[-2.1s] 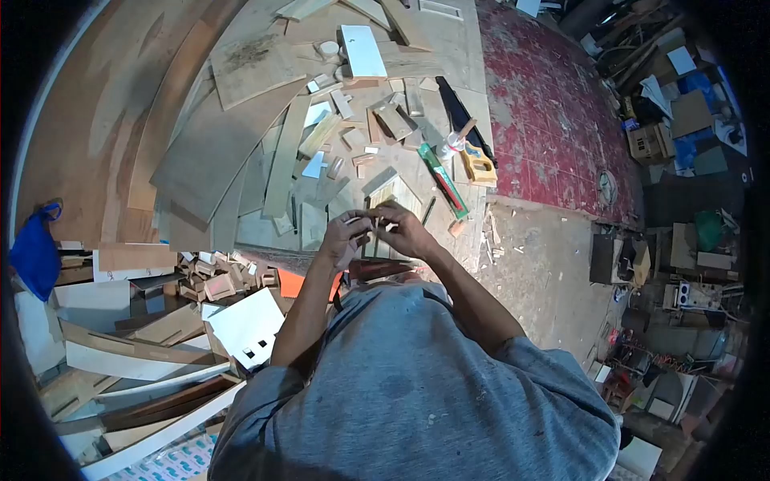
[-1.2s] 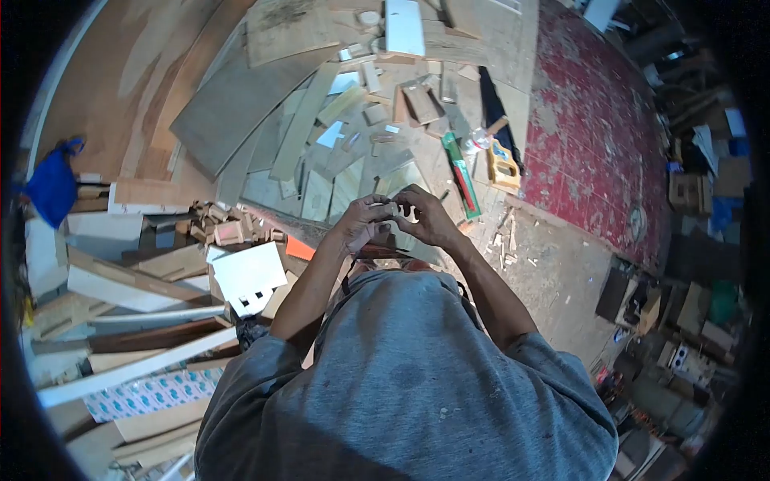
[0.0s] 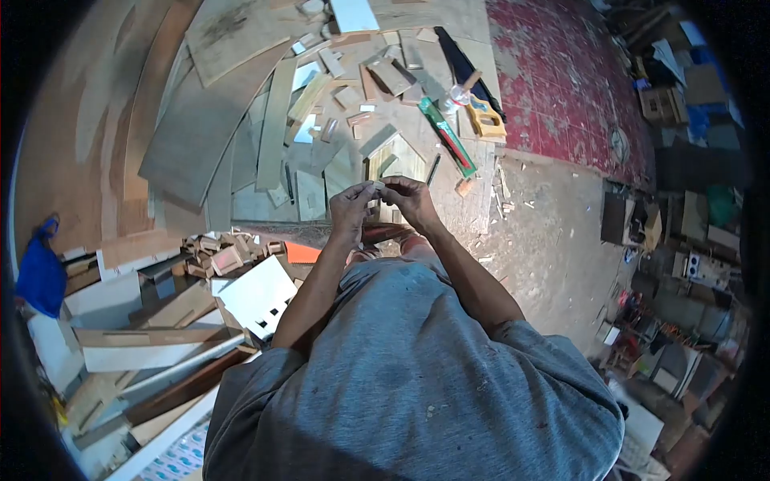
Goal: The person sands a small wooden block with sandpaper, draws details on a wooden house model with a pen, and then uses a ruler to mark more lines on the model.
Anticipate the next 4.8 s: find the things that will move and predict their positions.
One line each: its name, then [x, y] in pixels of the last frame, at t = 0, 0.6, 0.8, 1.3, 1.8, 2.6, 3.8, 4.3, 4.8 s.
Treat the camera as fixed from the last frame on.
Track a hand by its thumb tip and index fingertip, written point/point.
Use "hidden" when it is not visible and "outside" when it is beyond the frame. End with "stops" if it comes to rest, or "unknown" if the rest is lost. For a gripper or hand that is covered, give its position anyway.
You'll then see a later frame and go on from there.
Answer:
small wooden block: [378, 188] [393, 189] [401, 192] [465, 198] [472, 159] [482, 60] [541, 80] [546, 81] [555, 73]
wood block wrapped in red sandpaper: [391, 75] [391, 75] [391, 75] [391, 75] [391, 75] [472, 55] [516, 74] [530, 74] [539, 78]
left hand: [371, 188]/[372, 183] [390, 191]/[390, 188] [394, 195]/[396, 190] [432, 184]/[425, 190] [399, 95]/[389, 96] [458, 48]/[477, 48] [499, 56]/[517, 57] [517, 59]/[532, 60] [530, 70]/[538, 66]
right hand: [383, 190]/[380, 182] [398, 191]/[397, 188] [403, 196]/[405, 194] [466, 204]/[462, 193] [514, 196]/[512, 193] [484, 68]/[484, 66] [546, 90]/[545, 84] [547, 87]/[545, 79] [552, 78]/[551, 74]

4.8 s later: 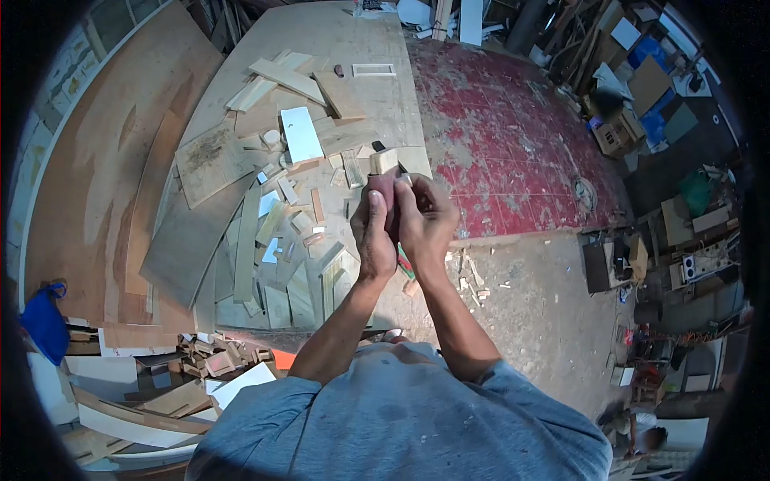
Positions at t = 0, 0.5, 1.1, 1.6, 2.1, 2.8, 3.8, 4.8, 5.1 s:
small wooden block: [404, 179] [393, 176] hidden hidden [381, 213] hidden [371, 206] [357, 221] [363, 221]
wood block wrapped in red sandpaper: [384, 192] [373, 193] [384, 222] [379, 241] [366, 223] [369, 230] [360, 221] [342, 223] [343, 220]
left hand: [368, 191]/[389, 180] [357, 192]/[378, 179] [362, 195]/[388, 196] [360, 215]/[388, 220] [347, 210]/[372, 206] [347, 209]/[377, 206] [338, 203]/[363, 199] [319, 211]/[345, 202] [319, 209]/[347, 199]
right hand: [401, 185]/[403, 181] [387, 185]/[390, 178] [403, 245]/[392, 241] [409, 261]/[397, 248] [382, 217]/[380, 217] [381, 245]/[380, 234] [372, 212]/[376, 207] [364, 226]/[361, 223] [363, 225]/[364, 217]

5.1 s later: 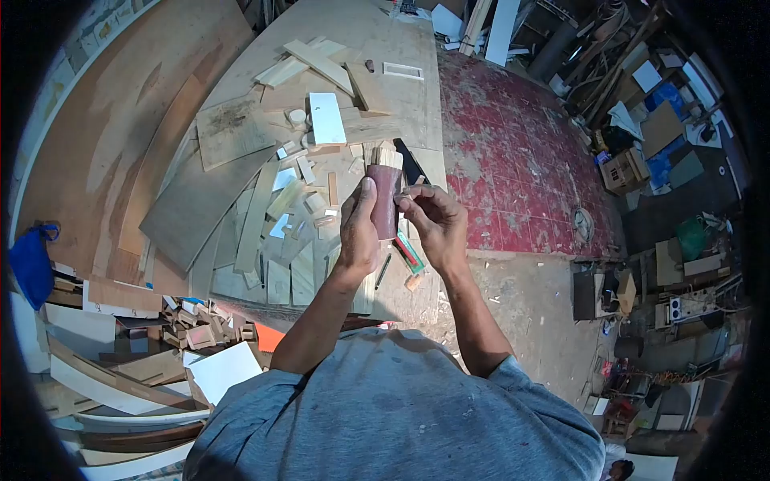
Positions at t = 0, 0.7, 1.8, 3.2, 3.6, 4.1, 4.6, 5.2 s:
small wooden block: [403, 197] hidden hidden hidden [374, 195] [377, 191] [372, 205] [375, 198]
wood block wrapped in red sandpaper: [384, 194] [391, 190] [384, 222] [381, 204] [366, 206] [367, 211] [361, 203] [352, 188]
left hand: [366, 178]/[390, 176] [384, 193]/[391, 179] [369, 195]/[395, 198] [371, 200]/[384, 197] [342, 188]/[369, 183] [348, 196]/[372, 188] [340, 191]/[368, 188] [337, 181]/[359, 176]
right hand: [403, 201]/[404, 195] [401, 203]/[407, 208] [400, 228]/[395, 218] [398, 192]/[397, 193] [381, 209]/[384, 201] [383, 204]/[382, 191] [375, 212]/[380, 203] [368, 202]/[372, 203]

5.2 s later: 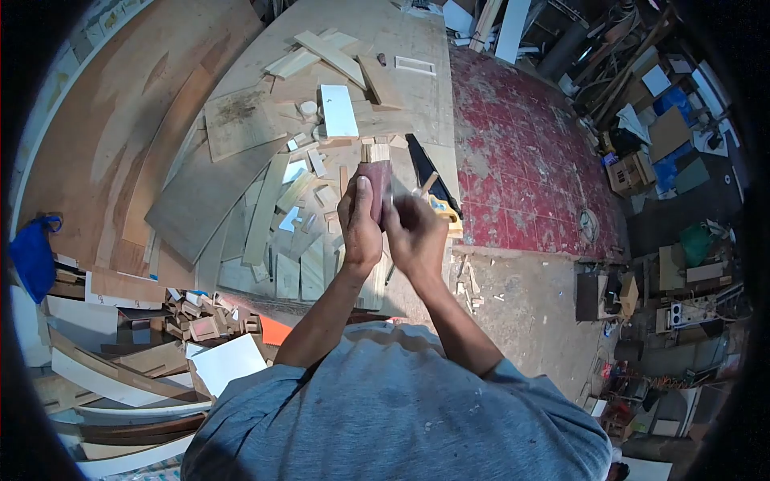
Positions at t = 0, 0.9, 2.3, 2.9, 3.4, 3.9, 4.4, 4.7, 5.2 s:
small wooden block: [397, 196] [402, 184] [415, 187] [380, 255] [368, 280] [357, 274] [351, 279] [351, 277] [349, 272]
wood block wrapped in red sandpaper: [374, 185] [382, 179] [389, 184] [288, 235] [287, 241] [294, 237] stops
left hand: [359, 177]/[380, 172] [366, 173]/[388, 168] [368, 170]/[399, 167] [284, 217]/[289, 217] [305, 239]/[296, 218] [347, 286]/[345, 275] [349, 289]/[347, 275] [348, 288]/[348, 273] [353, 280]/[351, 268]
right hand: [389, 199]/[392, 200] [401, 189]/[405, 189] [420, 186]/[420, 181] [416, 248]/[414, 246] [369, 278]/[368, 276] [364, 277]/[364, 273] [360, 278]/[358, 272] [356, 279]/[358, 276] [370, 280]/[371, 277]

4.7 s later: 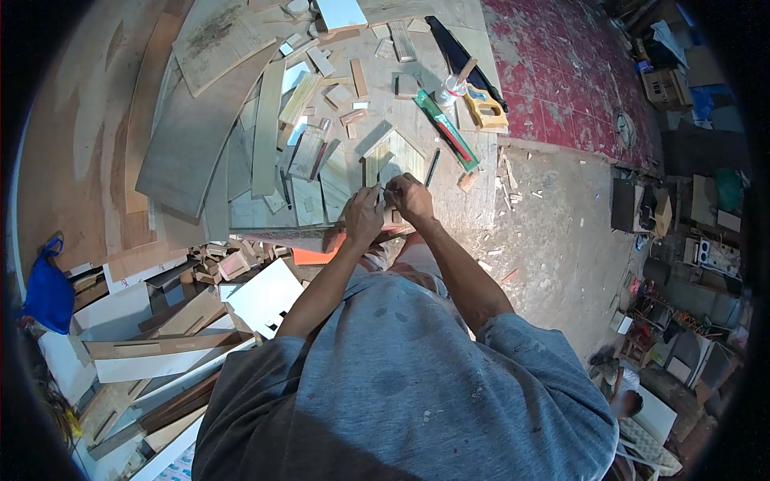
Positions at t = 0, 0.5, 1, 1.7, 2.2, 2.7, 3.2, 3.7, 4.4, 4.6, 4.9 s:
dark pen: [432, 167] [432, 167] [432, 167] [432, 167] [432, 167] [431, 179] [446, 183] [431, 185] [412, 183] [410, 171] [405, 169]
right hand: [391, 192]/[392, 187] [407, 191]/[408, 186] [455, 209]/[455, 205] [464, 222]/[464, 220] [450, 180]/[441, 167] [443, 178]/[434, 172] [450, 191]/[442, 176] [426, 172]/[420, 179] [401, 182]/[401, 170] [395, 185]/[406, 159] [392, 189]/[405, 157]

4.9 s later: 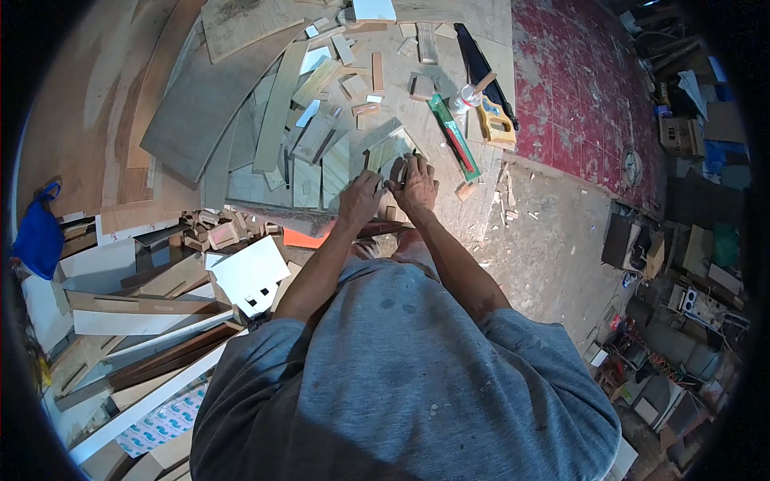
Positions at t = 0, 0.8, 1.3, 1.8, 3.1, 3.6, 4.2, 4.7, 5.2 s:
dark pen: [407, 168] [414, 168] [408, 166] [409, 166] [405, 167] [416, 183] [409, 191] [408, 195] [404, 199]
left hand: [382, 190]/[383, 179] [376, 202]/[380, 187] [374, 206]/[382, 185] [373, 208]/[382, 184] [373, 211]/[381, 187] [372, 210]/[382, 186] [370, 212]/[383, 185] [368, 210]/[382, 185] [359, 196]/[379, 184]
right hand: [391, 185]/[409, 157] [402, 167]/[402, 157] [393, 171]/[389, 173] [392, 174]/[390, 174] [392, 172]/[390, 175] [399, 183]/[400, 182] [397, 187]/[397, 184] [396, 191]/[395, 190] [394, 199]/[397, 197]

